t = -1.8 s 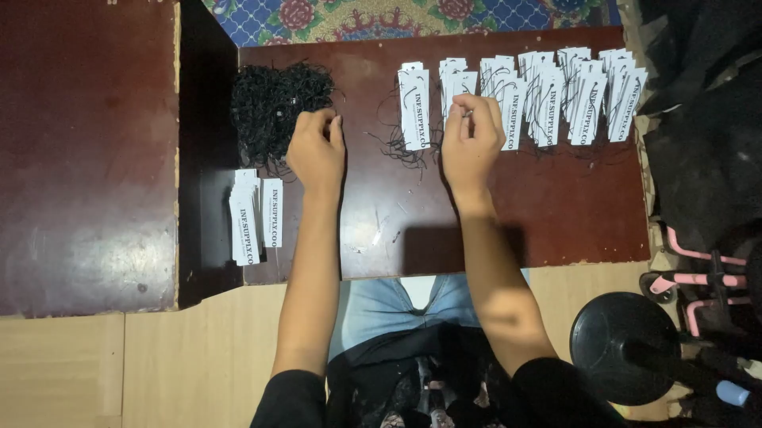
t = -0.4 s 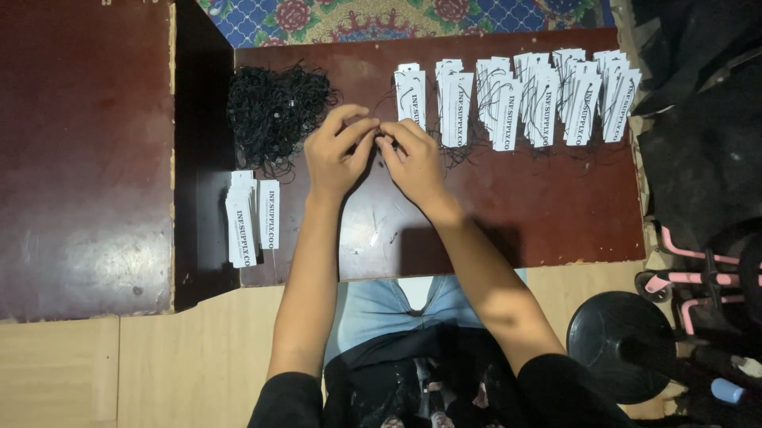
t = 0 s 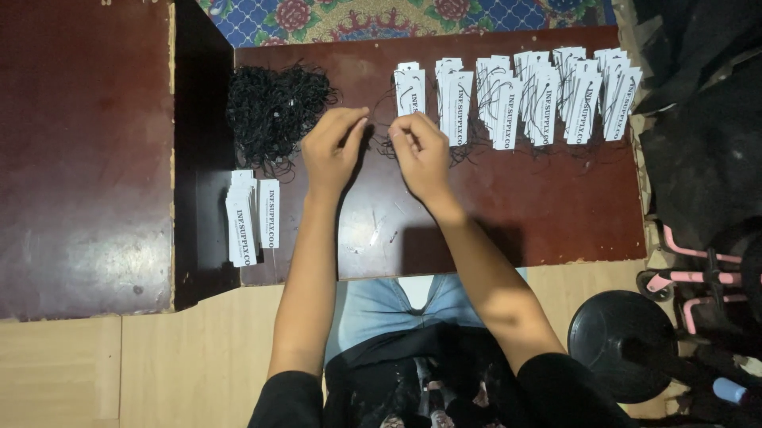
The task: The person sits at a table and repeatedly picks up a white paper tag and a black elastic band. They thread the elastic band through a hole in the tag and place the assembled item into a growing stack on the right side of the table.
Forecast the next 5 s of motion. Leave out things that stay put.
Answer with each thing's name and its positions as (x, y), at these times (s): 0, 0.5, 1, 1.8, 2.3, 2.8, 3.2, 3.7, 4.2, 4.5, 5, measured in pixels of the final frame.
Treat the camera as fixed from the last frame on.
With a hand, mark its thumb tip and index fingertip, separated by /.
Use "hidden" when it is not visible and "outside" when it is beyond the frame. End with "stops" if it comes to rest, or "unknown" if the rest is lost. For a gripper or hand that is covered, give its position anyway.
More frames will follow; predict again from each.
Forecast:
black elastic string: (379, 124) (388, 110) (390, 128) (379, 129) (361, 132) (375, 130) (386, 139) (377, 137) (354, 113) (349, 114) (355, 118)
left hand: (365, 117)/(370, 112) (331, 103)/(334, 98) (359, 124)/(360, 122) (356, 120)/(381, 111) (334, 106)/(339, 107) (370, 129)/(376, 120) (381, 137)/(387, 136) (377, 136)/(377, 107) (351, 106)/(352, 96) (342, 108)/(342, 98) (355, 109)/(355, 100)
right hand: (394, 128)/(389, 135) (454, 103)/(447, 113) (427, 111)/(423, 126) (387, 135)/(389, 136) (387, 132)/(382, 129) (379, 141)/(379, 127) (388, 139)/(392, 138) (376, 141)/(383, 134) (286, 190)/(292, 187) (268, 218)/(272, 187) (278, 190)/(272, 172)

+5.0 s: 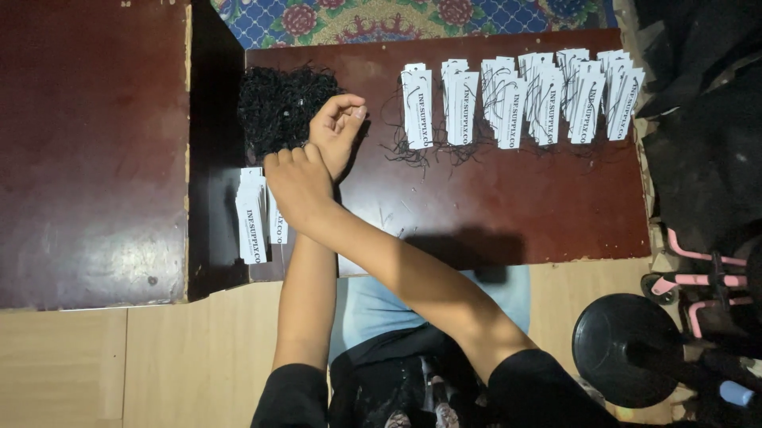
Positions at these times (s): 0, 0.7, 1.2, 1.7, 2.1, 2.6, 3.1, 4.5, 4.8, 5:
white printed paper tag: (277, 216) (281, 162) (393, 121) (392, 129) (388, 132) (385, 136) (393, 141) (367, 121) stops
black elastic string: (361, 117) (362, 118) (361, 115) (369, 113) (366, 116) (368, 119) (380, 118) (368, 128) stops
left hand: (361, 108)/(361, 99) (365, 112)/(362, 97) (358, 107)/(359, 94) (364, 110)/(364, 96) (372, 117)/(369, 98) (373, 121)/(370, 102) (380, 127)/(382, 115) (351, 104)/(345, 99) stops
right hand: (285, 187)/(279, 169) (286, 156)/(281, 138) (403, 109)/(399, 112) (392, 120)/(398, 109) (386, 124)/(387, 111) (384, 128)/(384, 113) (389, 122)/(388, 124) (381, 143)/(381, 146) (376, 145)/(376, 148) (377, 147)/(375, 148)

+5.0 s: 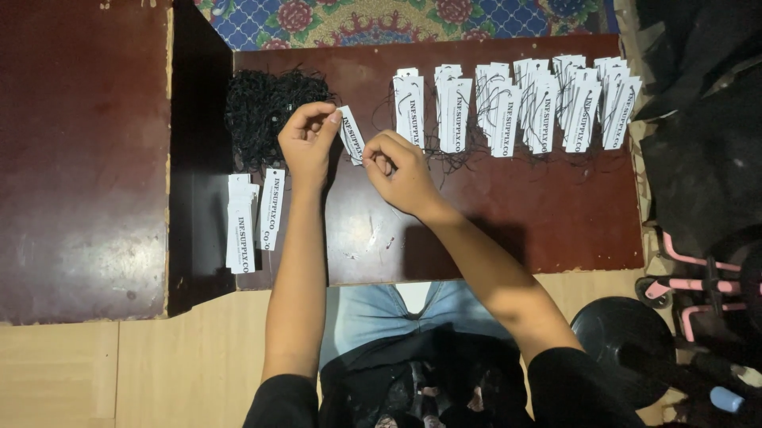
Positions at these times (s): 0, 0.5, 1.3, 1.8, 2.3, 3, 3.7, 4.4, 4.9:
white printed paper tag: (351, 136) (365, 147) (426, 110) (486, 104) (563, 113) (547, 117) stops
black elastic string: (352, 137) (362, 131) (420, 118) (488, 98) (567, 102) (552, 100) (544, 103) stops
left hand: (337, 112)/(330, 106) (359, 125)/(346, 117) (386, 153)/(382, 135) (366, 127)/(373, 129) (354, 116)/(365, 122) stops
right hand: (367, 158)/(365, 159) (372, 148)/(375, 139) (435, 107)/(435, 106) (495, 90)/(492, 81) (576, 114)/(572, 105) (566, 116)/(563, 112) (556, 112)/(558, 104) (536, 110)/(556, 97) (540, 110)/(561, 96)

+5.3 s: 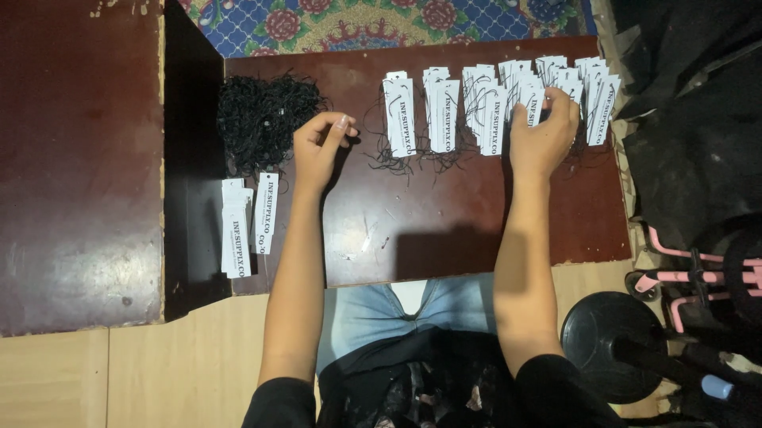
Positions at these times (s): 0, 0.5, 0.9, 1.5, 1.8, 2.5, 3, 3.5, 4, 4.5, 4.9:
black elastic string: hidden hidden hidden hidden (309, 128) (318, 129) (357, 126) (372, 109) (329, 142) (337, 133) (342, 124)
left hand: (345, 117)/(353, 122) (342, 112)/(346, 109) (282, 107)/(286, 98) (282, 107)/(286, 100) (288, 117)/(292, 111) (287, 107)/(305, 105) (324, 115)/(327, 128) (314, 110)/(317, 130) (311, 112)/(312, 141) (328, 116)/(322, 127) (344, 119)/(336, 120)
right hand: (519, 110)/(545, 95) (520, 97)/(536, 84) (355, 159)/(352, 155) (328, 169)/(325, 159) (329, 177)/(325, 166) (321, 151)/(325, 153) (390, 102)/(377, 100) (444, 95)/(430, 97) (344, 163)/(342, 172) (344, 141)/(343, 147) (314, 161)/(316, 160)

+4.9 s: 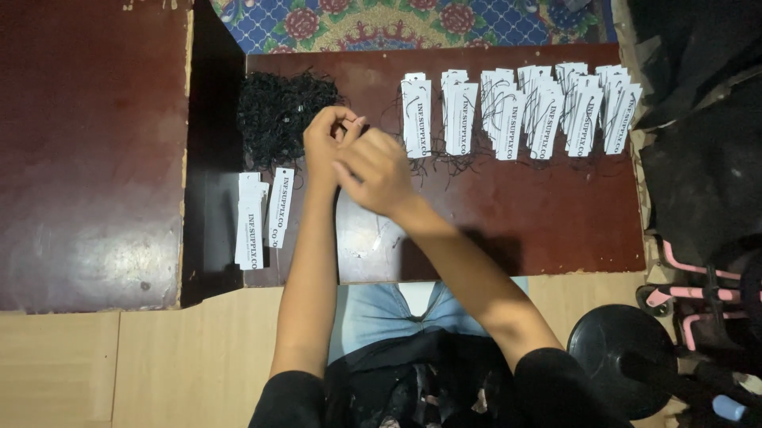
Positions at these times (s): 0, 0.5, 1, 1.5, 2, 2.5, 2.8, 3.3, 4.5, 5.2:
white printed paper tag: (281, 202) (279, 204) (280, 196) (382, 129) (378, 140) (376, 139) (376, 139) (378, 138) (376, 133) (370, 134)
left hand: (362, 118)/(355, 119) (364, 121)/(355, 117) (361, 125)/(358, 120) (368, 121)/(367, 113) (357, 117)/(361, 101) (362, 123)/(354, 97) (361, 123)/(355, 99) (360, 119)/(351, 96) (362, 124)/(359, 106) (358, 124)/(352, 118)
right hand: (332, 159)/(334, 158) (286, 190)/(294, 174) (305, 160)/(314, 167) (371, 111)/(363, 106) (375, 123)/(379, 112) (373, 123)/(376, 112) (374, 124)/(376, 115) (375, 121)/(377, 111) (372, 128)/(369, 114) (367, 131)/(363, 121)

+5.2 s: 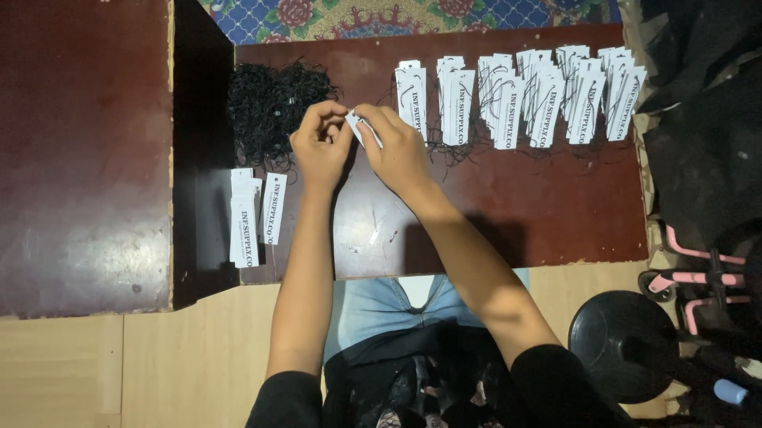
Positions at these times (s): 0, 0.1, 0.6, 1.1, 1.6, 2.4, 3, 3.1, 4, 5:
white printed paper tag: (362, 128) (364, 128) (362, 130) (370, 149) (367, 151) (342, 128) (339, 129) (339, 128) (342, 125) (342, 114)
black elastic string: (350, 117) (352, 115) (354, 114) (361, 117) (367, 116) (353, 123) (341, 121) (337, 116) (340, 115) (340, 110)
left hand: (351, 117)/(344, 112) (351, 117)/(342, 112) (353, 120)/(347, 110) (358, 123)/(364, 117) (358, 120)/(363, 118) (323, 106)/(326, 104) (313, 106)/(315, 102) (312, 106)/(316, 101) (314, 111)/(325, 101) (326, 101)/(315, 97)
right hand: (359, 124)/(355, 114) (361, 123)/(357, 112) (362, 122)/(356, 109) (370, 113)/(364, 110) (372, 119)/(369, 123) (383, 133)/(377, 139) (364, 132)/(358, 131) (362, 130)/(355, 125) (359, 130)/(352, 124) (362, 128)/(359, 132)

